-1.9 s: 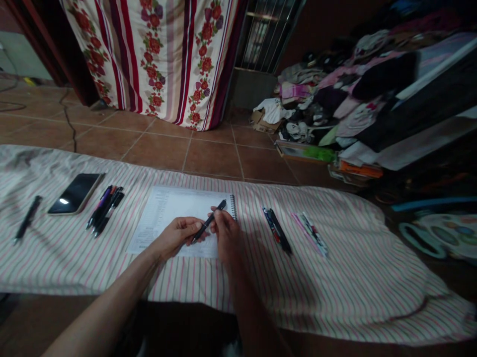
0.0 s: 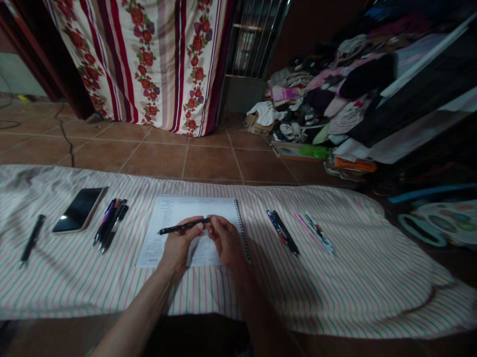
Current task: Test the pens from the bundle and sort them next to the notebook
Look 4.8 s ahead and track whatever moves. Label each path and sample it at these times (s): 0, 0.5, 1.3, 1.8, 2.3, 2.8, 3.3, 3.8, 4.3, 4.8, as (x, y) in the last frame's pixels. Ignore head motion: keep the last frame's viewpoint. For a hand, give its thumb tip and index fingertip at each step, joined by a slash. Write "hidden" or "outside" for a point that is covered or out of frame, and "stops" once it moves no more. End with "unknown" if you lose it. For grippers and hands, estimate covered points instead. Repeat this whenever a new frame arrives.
right hand: (213, 217)/(209, 220) (216, 219)/(213, 224) (214, 219)/(212, 231) (214, 220)/(209, 220) (213, 221)/(210, 224) (213, 221)/(213, 232) (214, 220)/(213, 233) (214, 222)/(210, 223) (213, 223)/(213, 233) (213, 223)/(209, 221)

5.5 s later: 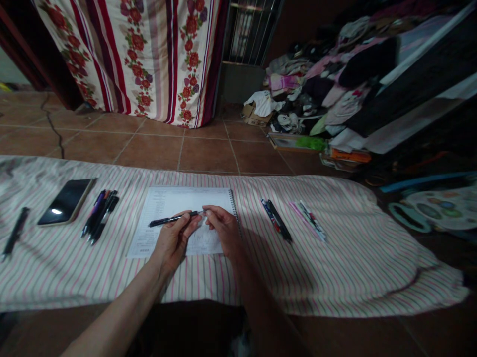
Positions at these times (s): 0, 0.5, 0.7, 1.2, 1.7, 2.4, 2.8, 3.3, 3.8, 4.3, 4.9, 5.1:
black click pen (barrel): (174, 218) (173, 219) (173, 219) (170, 218) (171, 219) (175, 219) (175, 220) (174, 219) (179, 221) (186, 219) (180, 233) (179, 230)
small silver pen tip: hidden (209, 210) (210, 211) (214, 211) (217, 214) (218, 215) (218, 218) (219, 219) hidden hidden hidden hidden
left hand: (189, 216)/(190, 213) (188, 216)/(188, 213) (188, 216)/(188, 213) (185, 215)/(185, 212) (187, 217)/(187, 213) (191, 219)/(190, 215) (191, 219)/(191, 215) (191, 216)/(190, 214) (199, 220)/(197, 216) (181, 215)/(185, 214) (185, 234)/(187, 234) (185, 230)/(186, 231)
right hand: (207, 212)/(202, 209) (212, 209)/(207, 206) (214, 209)/(209, 206) (219, 210)/(213, 208) (222, 216)/(216, 212) (218, 217)/(216, 210) (216, 219)/(212, 211) (211, 215)/(209, 206) (201, 222)/(195, 212) (208, 219)/(202, 215) (202, 220)/(203, 205) (202, 216)/(202, 224)

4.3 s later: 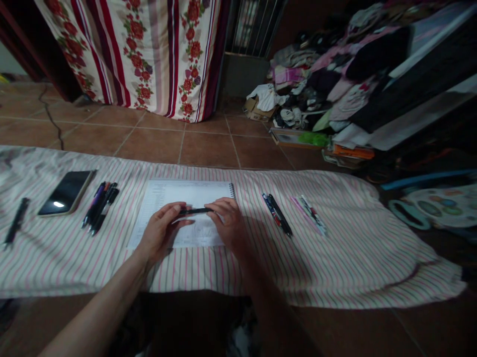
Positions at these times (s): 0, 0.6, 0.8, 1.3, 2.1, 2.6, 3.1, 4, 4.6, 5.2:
black click pen (barrel): (186, 211) (181, 225) (180, 222) (189, 225) (191, 227) (192, 228) (193, 226) (181, 223) (175, 219) (173, 219)
black pen grip sleeve: hidden hidden hidden hidden (205, 209) (209, 205) (215, 202) (204, 207) stops
left hand: (181, 206)/(185, 206) (185, 226)/(187, 226) (186, 222)/(186, 223) (197, 224)/(198, 230) (199, 223)/(201, 223) (198, 225)/(198, 228) (197, 227)/(197, 229) (185, 224)/(186, 223) (179, 221)/(183, 217) (175, 222)/(180, 217)
right hand: (209, 211)/(203, 207) (203, 212)/(204, 197) (203, 208)/(203, 216) (198, 210)/(205, 223) (201, 210)/(203, 218) (207, 208)/(207, 204) (214, 202)/(215, 200) (209, 210)/(207, 209) (208, 215)/(200, 207) (206, 215)/(200, 215)

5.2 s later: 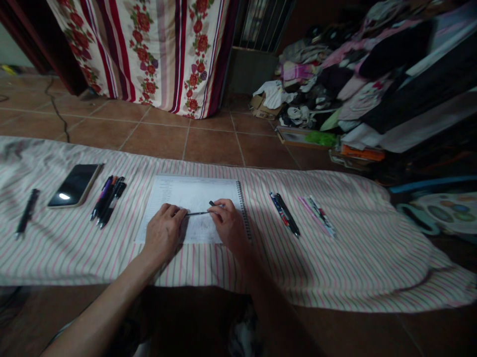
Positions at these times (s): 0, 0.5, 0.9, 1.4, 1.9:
black click pen (barrel): (180, 215) (160, 214) (156, 210) (169, 212) (180, 217)
left hand: (182, 219)/(187, 213) (162, 216)/(168, 211) (155, 214)/(160, 209) (171, 215)/(174, 212) (179, 220)/(188, 217)

